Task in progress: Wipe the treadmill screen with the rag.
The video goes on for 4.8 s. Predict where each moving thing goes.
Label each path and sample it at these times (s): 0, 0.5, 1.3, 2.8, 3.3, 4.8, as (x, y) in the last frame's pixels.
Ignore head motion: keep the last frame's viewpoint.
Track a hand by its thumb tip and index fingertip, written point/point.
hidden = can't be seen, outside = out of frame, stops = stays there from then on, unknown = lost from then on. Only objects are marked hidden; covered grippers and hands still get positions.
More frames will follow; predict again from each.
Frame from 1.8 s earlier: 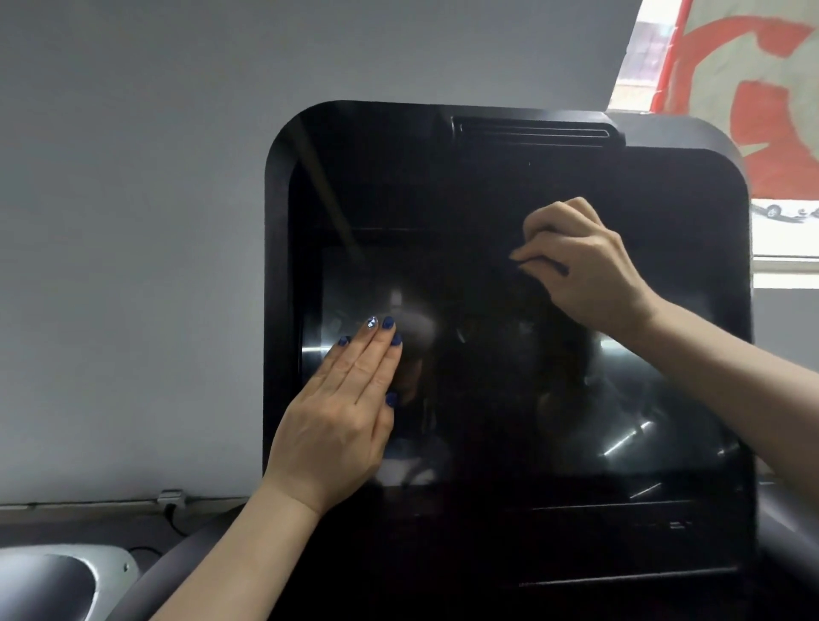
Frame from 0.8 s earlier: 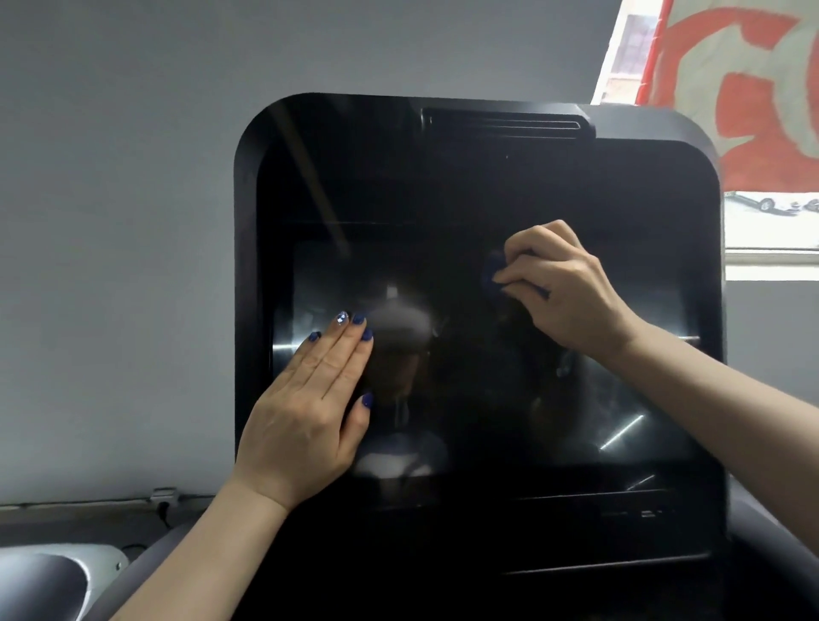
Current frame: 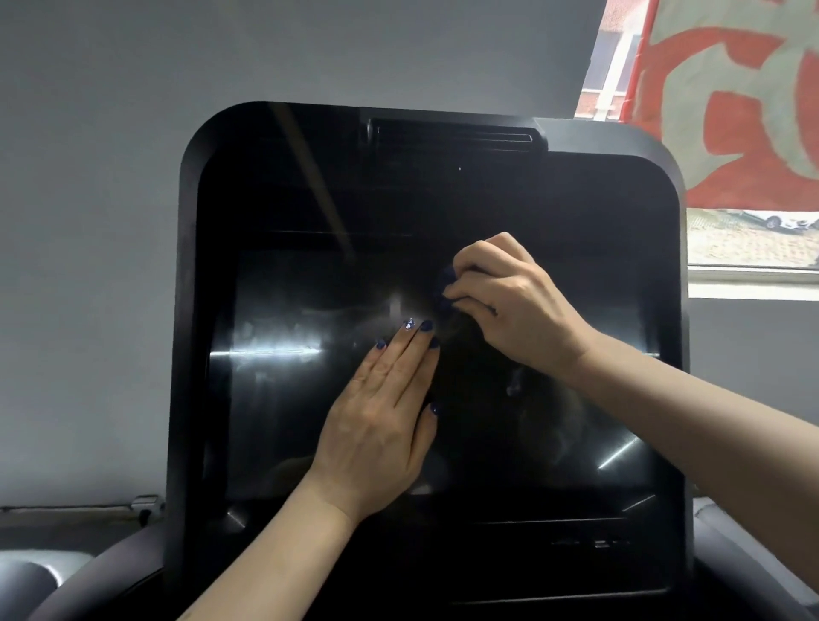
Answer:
dark blue rag: (453, 287) (502, 251) (495, 206) (567, 268) (530, 289) (603, 254)
left hand: (427, 395)/(428, 343) (423, 394)/(427, 341) (428, 396)/(427, 343) (453, 392)/(457, 340) stops
right hand: (457, 286)/(455, 292) (495, 246)/(494, 248) (484, 209)/(483, 212) (564, 263)/(562, 268) (530, 287)/(530, 292) (596, 252)/(593, 253)

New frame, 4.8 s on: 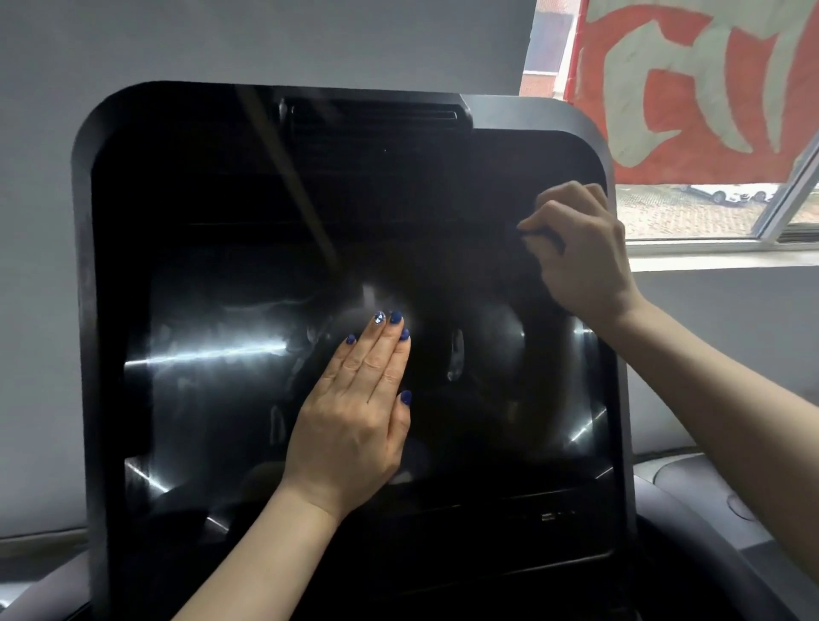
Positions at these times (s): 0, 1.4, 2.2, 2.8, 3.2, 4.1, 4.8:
dark blue rag: (537, 232) (566, 270) (554, 283) (549, 291) (527, 291) (486, 281) (454, 294)
left hand: (397, 383)/(396, 331) (397, 385)/(396, 332) (397, 385)/(396, 330) (397, 383)/(396, 329) (399, 385)/(396, 330) (281, 419)/(288, 360) (182, 438)/(180, 375)
right hand: (530, 230)/(528, 232) (568, 263)/(568, 268) (551, 276)/(552, 284) (554, 289)/(553, 290) (530, 289)/(531, 295) (489, 283)/(491, 284) (459, 292)/(456, 293)

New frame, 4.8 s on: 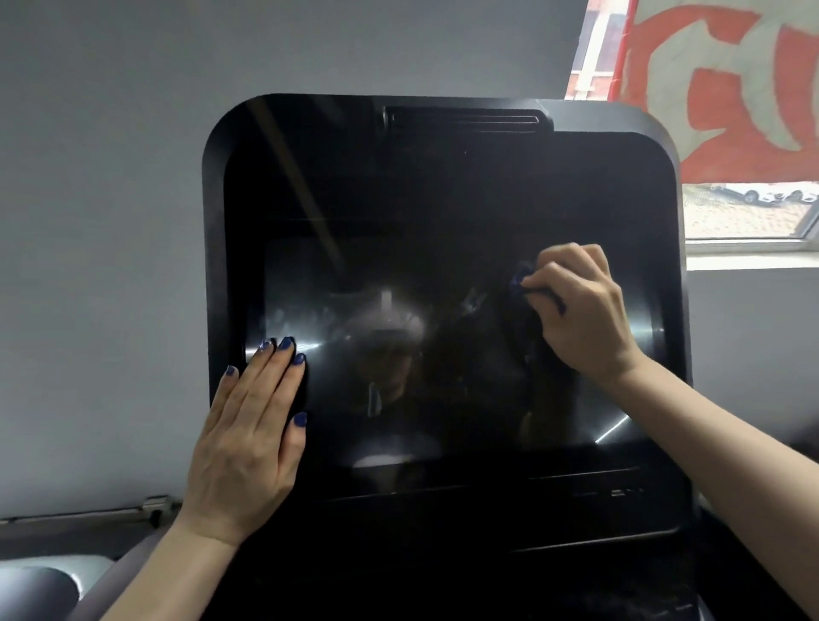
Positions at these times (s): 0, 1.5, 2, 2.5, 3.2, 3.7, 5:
dark blue rag: (531, 283) (454, 284) (415, 275) (388, 296) (362, 282) (327, 301) (304, 324)
left hand: (294, 406)/(290, 351) (288, 420)/(289, 365) (285, 422)/(288, 369) (281, 425)/(288, 371) (277, 428)/(287, 371) (280, 433)/(291, 376) (269, 446)/(279, 388)
right hand: (536, 282)/(533, 282) (456, 282)/(455, 286) (415, 277)/(419, 273) (385, 294)/(389, 299) (352, 283)/(354, 282) (329, 299)/(330, 297) (309, 321)/(307, 324)

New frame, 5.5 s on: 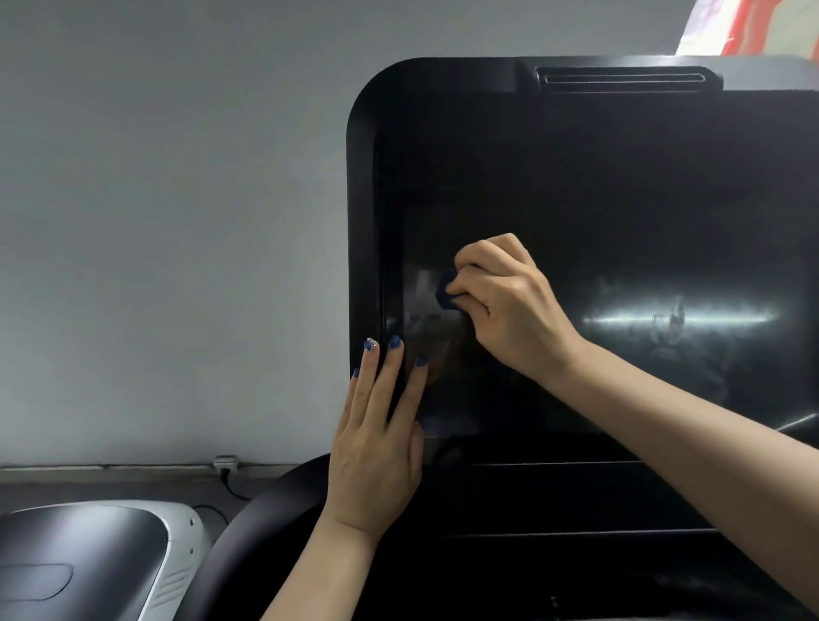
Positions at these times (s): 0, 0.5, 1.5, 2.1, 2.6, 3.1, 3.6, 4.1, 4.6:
dark blue rag: (452, 291) (510, 297) (559, 267) (603, 256) (644, 262) (677, 290) (692, 271) (724, 278) (777, 285)
left hand: (405, 409)/(415, 355) (403, 405)/(413, 356) (431, 409)/(436, 360) (431, 409)/(436, 360) (430, 410)/(435, 360) (430, 409)/(435, 359) (513, 404)/(520, 350) (551, 410)/(562, 361) (553, 411)/(563, 361)
right hand: (458, 288)/(458, 291) (511, 299)/(512, 302) (563, 266)/(563, 267) (609, 256)/(606, 259) (642, 266)/(639, 253) (678, 286)/(679, 291) (701, 272)/(699, 275) (727, 275)/(723, 284) (781, 273)/(777, 287)

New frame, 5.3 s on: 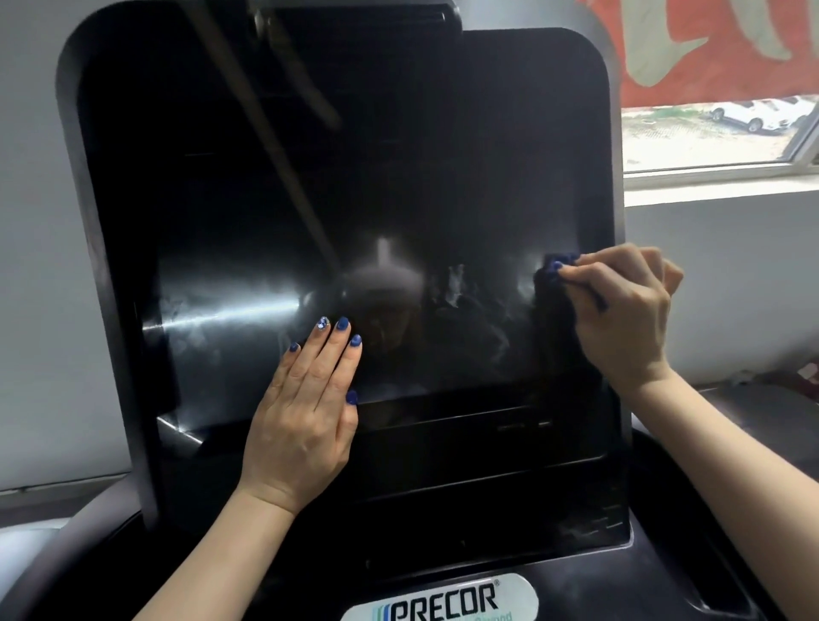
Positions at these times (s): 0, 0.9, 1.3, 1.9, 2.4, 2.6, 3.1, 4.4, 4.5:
dark blue rag: (566, 270) (530, 254) (501, 262) (501, 273) (503, 292) (494, 302) (492, 280) (469, 280) (453, 267)
right hand: (564, 265)/(566, 274) (527, 249)/(527, 258) (496, 258)/(500, 264) (497, 291)/(515, 242) (482, 316)/(499, 287) (488, 313)/(490, 290) (493, 262)/(487, 242) (471, 284)/(468, 283) (452, 269)/(448, 271)

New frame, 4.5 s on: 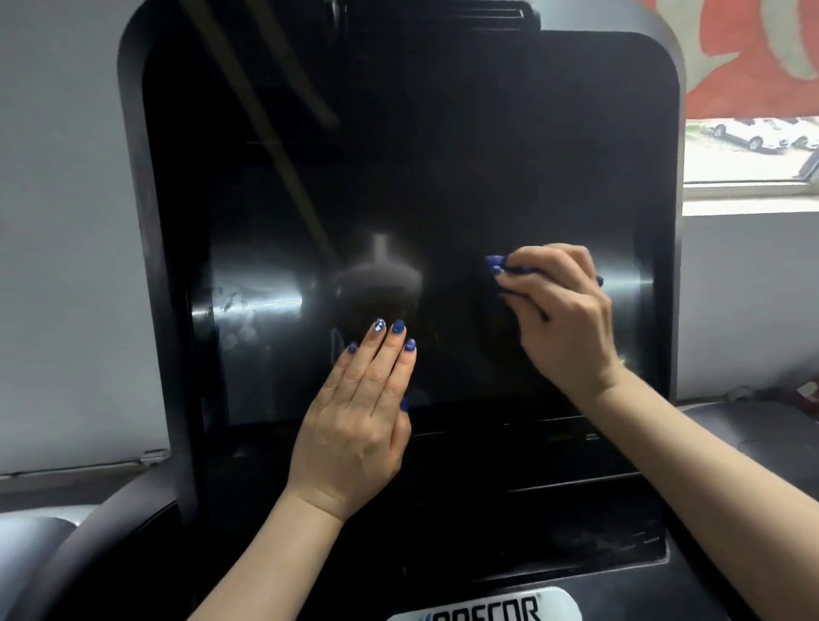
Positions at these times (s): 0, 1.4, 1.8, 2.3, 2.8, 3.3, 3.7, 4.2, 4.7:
dark blue rag: (512, 273) (454, 290) (417, 274) (384, 300) (363, 309) (302, 294) (262, 304) (237, 323) (260, 346)
left hand: (392, 390)/(401, 335) (255, 417)/(255, 362) (255, 419)/(255, 363) (256, 420)/(257, 363) (218, 424)/(214, 366) (219, 433)/(216, 372) (213, 445)/(214, 382) (208, 456)/(208, 393) (210, 457)/(209, 396)
right hand: (511, 275)/(506, 276) (455, 291)/(455, 283) (416, 278)/(414, 269) (376, 304)/(374, 295) (355, 311)/(354, 304) (293, 304)/(287, 295) (253, 316)/(246, 304) (226, 334)/(216, 324) (246, 356)/(240, 350)

